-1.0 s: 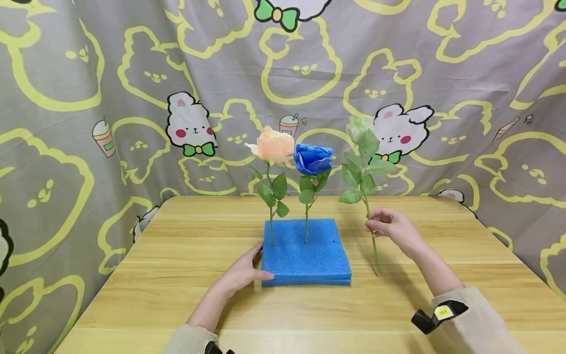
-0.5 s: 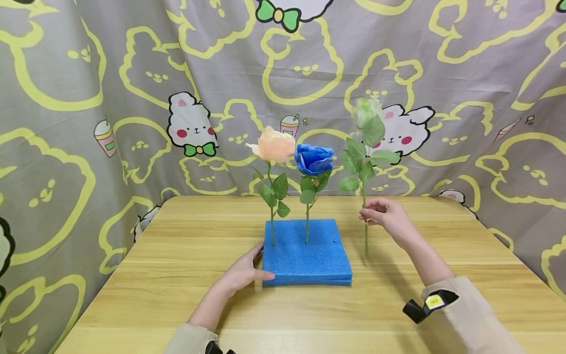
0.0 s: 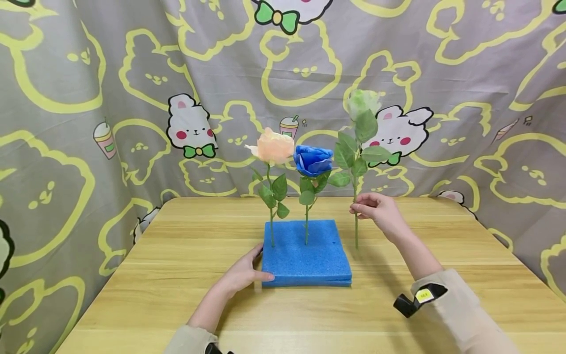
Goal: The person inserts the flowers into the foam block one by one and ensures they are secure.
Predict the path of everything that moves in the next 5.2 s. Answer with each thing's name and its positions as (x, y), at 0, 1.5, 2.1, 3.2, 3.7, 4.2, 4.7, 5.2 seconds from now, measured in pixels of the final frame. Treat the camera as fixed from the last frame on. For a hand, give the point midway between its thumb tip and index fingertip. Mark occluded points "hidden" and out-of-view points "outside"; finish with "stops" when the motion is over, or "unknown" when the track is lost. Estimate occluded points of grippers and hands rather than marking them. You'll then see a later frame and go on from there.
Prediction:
pale green artificial rose: (357, 163) (342, 163) (341, 165) (341, 169) stops
right hand: (355, 205) (337, 204) (336, 208) (335, 213) (336, 213) (334, 217) stops

